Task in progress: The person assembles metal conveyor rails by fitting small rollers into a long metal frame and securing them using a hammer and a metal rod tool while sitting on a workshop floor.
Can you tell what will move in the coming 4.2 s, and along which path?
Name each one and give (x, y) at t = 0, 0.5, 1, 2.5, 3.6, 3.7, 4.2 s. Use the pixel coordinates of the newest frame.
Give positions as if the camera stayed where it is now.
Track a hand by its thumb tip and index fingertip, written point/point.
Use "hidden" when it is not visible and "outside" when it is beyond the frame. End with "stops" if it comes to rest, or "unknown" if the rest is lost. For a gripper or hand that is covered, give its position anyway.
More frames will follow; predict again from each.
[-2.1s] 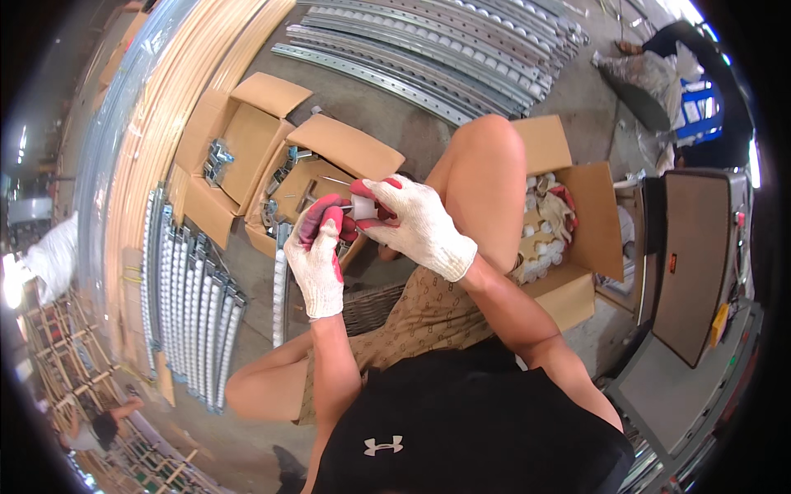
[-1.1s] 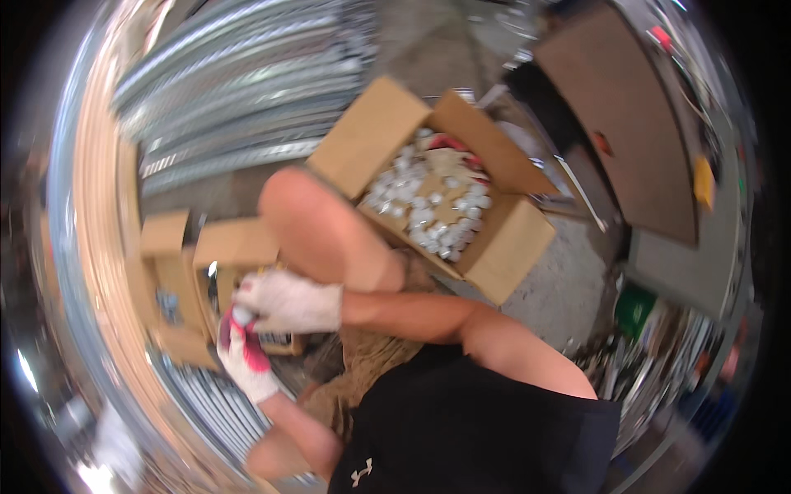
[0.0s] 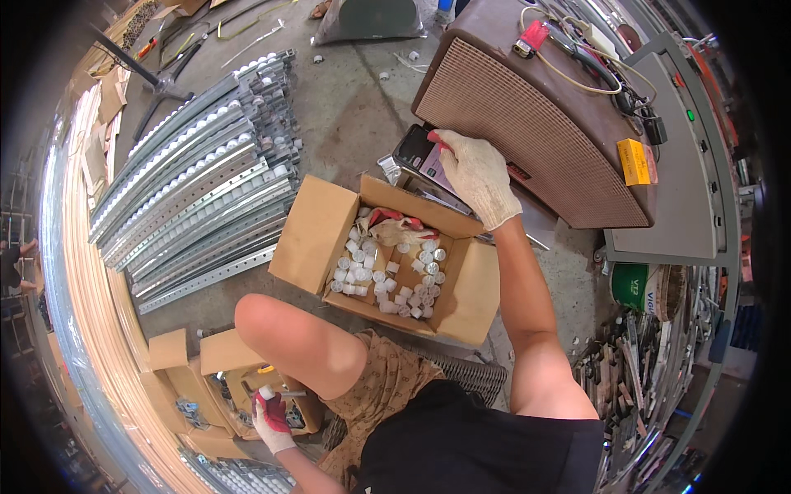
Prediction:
white plastic roller: (266, 393) (265, 392) hidden hidden (269, 420) stops
long metal roller rail: (300, 467) (300, 467) (300, 467) (300, 467) (315, 481) stops
left hand: (256, 399)/(257, 390) (252, 398)/(254, 391) (262, 424)/(264, 414) (274, 424)/(274, 418) (272, 424)/(272, 427) stops
right hand: (444, 149)/(436, 138) (408, 185)/(396, 165) (279, 422)/(266, 417) (284, 410)/(287, 402) (275, 418)/(273, 411) stops

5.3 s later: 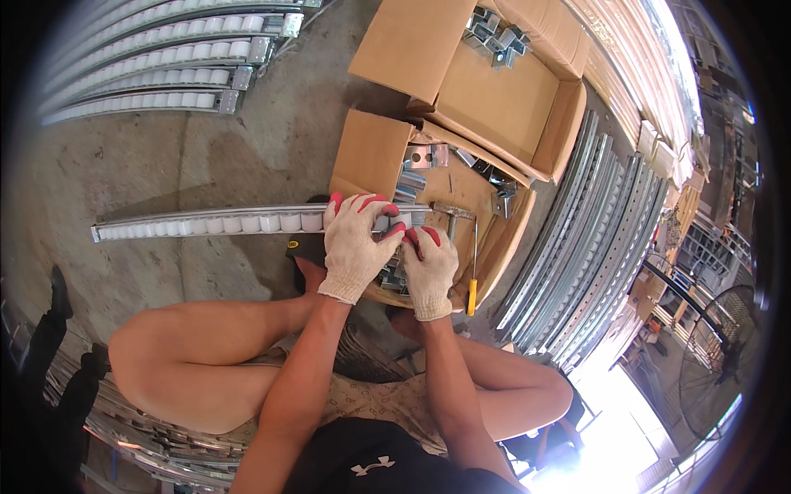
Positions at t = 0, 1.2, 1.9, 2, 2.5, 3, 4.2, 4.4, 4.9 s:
white plastic roller: (402, 221) (398, 222) (397, 207) (395, 207) (395, 208) (395, 209) (398, 204) (396, 204) hidden
long metal roller rail: (253, 221) (268, 221) (266, 229) (266, 232) (266, 237) (272, 232) (249, 233) (258, 231) (268, 230)
yellow-handled screwdriver: (473, 282) (473, 282) (473, 282) (473, 282) (473, 282) (473, 282) (435, 204) hidden hidden
left hand: (397, 230)/(389, 212) (389, 236)/(388, 214) (389, 226)/(388, 198) (389, 223)/(388, 198) (386, 221)/(385, 197) (391, 226)/(390, 197) (393, 220)/(394, 189) (393, 220)/(390, 193) (389, 222)/(382, 203)
right hand: (405, 244)/(412, 231) (405, 244)/(414, 231) (407, 222)/(410, 213) (407, 221)/(407, 214) (432, 244)/(440, 237) (428, 224)/(444, 213) (451, 235)/(452, 230) (427, 215)/(432, 207) (415, 209)/(417, 202)

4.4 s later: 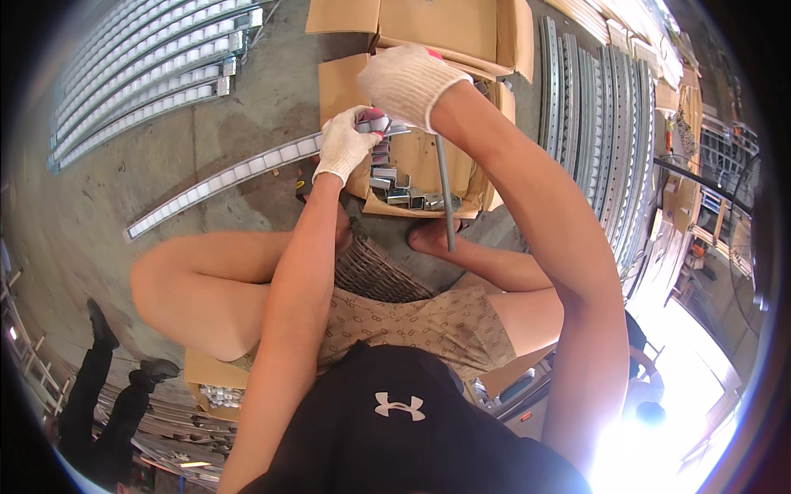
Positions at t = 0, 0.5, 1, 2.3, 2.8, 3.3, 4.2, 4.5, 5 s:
metal hammer: (445, 183) (445, 183) (445, 183) (445, 183) (445, 183) (441, 157) (413, 160) (409, 160) (415, 159)
yellow-handled screwdriver: hidden hidden hidden hidden (463, 132) (469, 153) stops
right hand: (387, 98)/(391, 93) (376, 97)/(378, 94) (378, 102)/(385, 93) (406, 75)/(399, 70) (443, 162)/(461, 147) (440, 185)/(441, 170) (412, 188)/(413, 169) stops

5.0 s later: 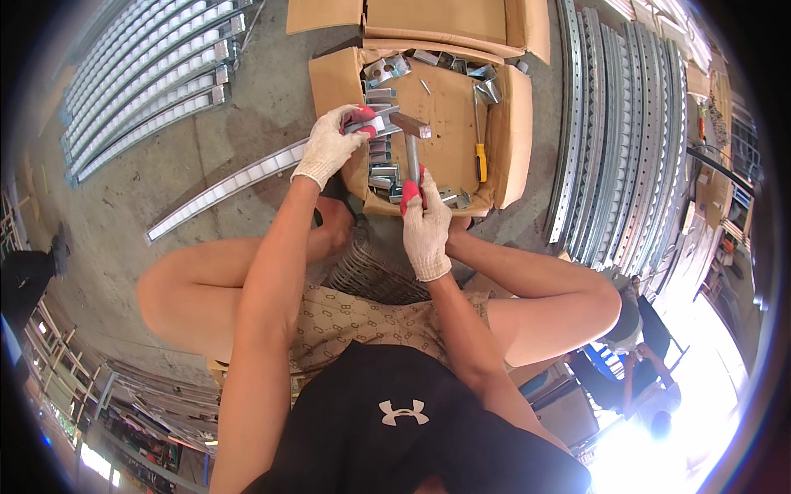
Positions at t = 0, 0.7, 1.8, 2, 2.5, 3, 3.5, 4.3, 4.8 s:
long metal roller rail: (263, 168) (267, 165) (257, 176) (264, 174) (267, 179) (265, 176) (279, 186) (270, 193) (275, 193)
metal hammer: (413, 158) (456, 156) (467, 178) stops
metal end bracket: hidden hidden hidden hidden hidden hidden (431, 149) (428, 161) (408, 162)
left hand: (366, 135)/(365, 116) (386, 138)/(376, 102) (359, 137)/(352, 100) (366, 139)/(359, 101) (377, 155)/(371, 117) (389, 152)/(382, 116) (393, 171)/(392, 132) (396, 175)/(392, 139) (386, 179)/(385, 141)
right hand: (412, 188)/(417, 164) (450, 179)/(464, 162) (564, 326)/(564, 322) (649, 310)/(656, 300) (413, 187)/(413, 184) (438, 176)/(443, 172) (446, 162)/(456, 131) (445, 144)/(432, 151) (419, 143)/(411, 160)

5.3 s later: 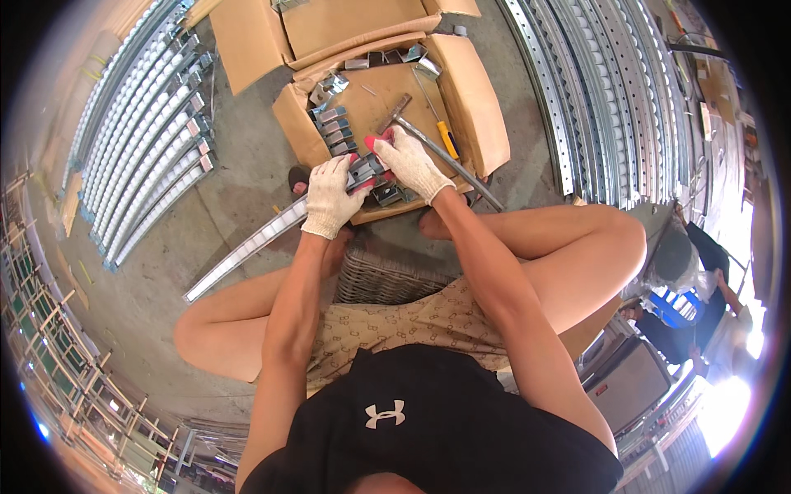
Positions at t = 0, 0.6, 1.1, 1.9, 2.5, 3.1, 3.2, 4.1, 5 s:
long metal roller rail: (273, 230) (263, 245) (256, 237) (250, 237) (244, 243) (246, 242) (250, 237) (257, 218) (243, 197)
metal hammer: (441, 153) (441, 153) (416, 132) (391, 193) (397, 161) (438, 142) (383, 182) (406, 159) (432, 162)
metal end bracket: (370, 167) (368, 176) (364, 152) (356, 150) (344, 150) (341, 147) (343, 147) (356, 121) (300, 101)
left hand: (366, 188)/(351, 155) (382, 196)/(357, 156) (371, 177)/(344, 144) (359, 174)/(332, 145) (351, 176)/(322, 155) (350, 173)/(320, 153) (350, 171)/(321, 152) (306, 190)/(293, 168) (270, 177)/(251, 156)
right hand: (374, 140)/(384, 143) (375, 151)/(380, 142) (441, 141)/(442, 128) (424, 216)/(426, 178) (417, 192)/(416, 161) (425, 182)/(429, 144) (414, 185)/(414, 156) (431, 165)/(435, 139) (420, 167)/(423, 157)

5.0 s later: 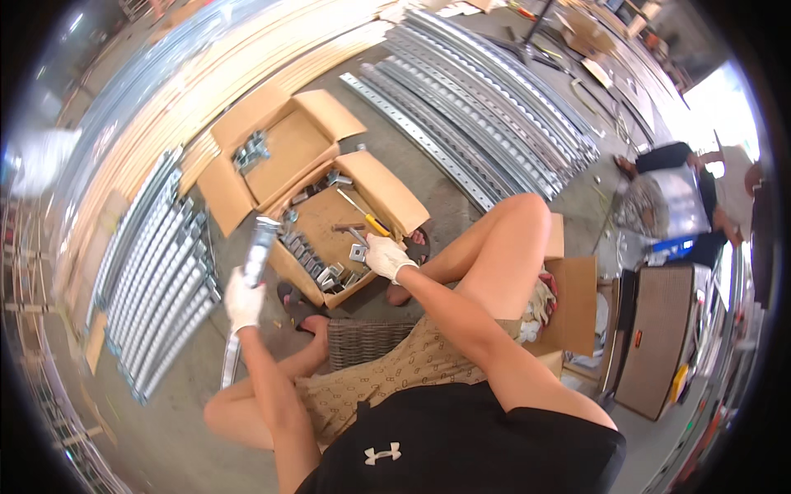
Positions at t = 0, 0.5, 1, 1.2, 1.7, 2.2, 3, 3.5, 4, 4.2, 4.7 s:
long metal roller rail: (242, 306) (156, 325) (296, 303) (280, 305) (263, 321) (260, 320) (213, 328) (143, 270) (150, 242) (145, 240) (144, 228)
metal hammer: (360, 238) (371, 247) (371, 247) (371, 247) (371, 247) (371, 247) (346, 225) (310, 243) (329, 229) (337, 235) (328, 242)
metal end bracket: (266, 231) (228, 317) (208, 379) (201, 386) (190, 393) (190, 397) (105, 416) hidden hidden hidden hidden
right hand: (361, 251)/(363, 246) (312, 232)/(307, 237) (343, 209)/(361, 212) (316, 210)/(332, 231) (322, 212)/(336, 230) (318, 217)/(326, 226) (346, 226)/(352, 216) (333, 253)/(334, 254) (343, 260)/(337, 239) (350, 253)/(346, 237) (342, 255)/(339, 240)

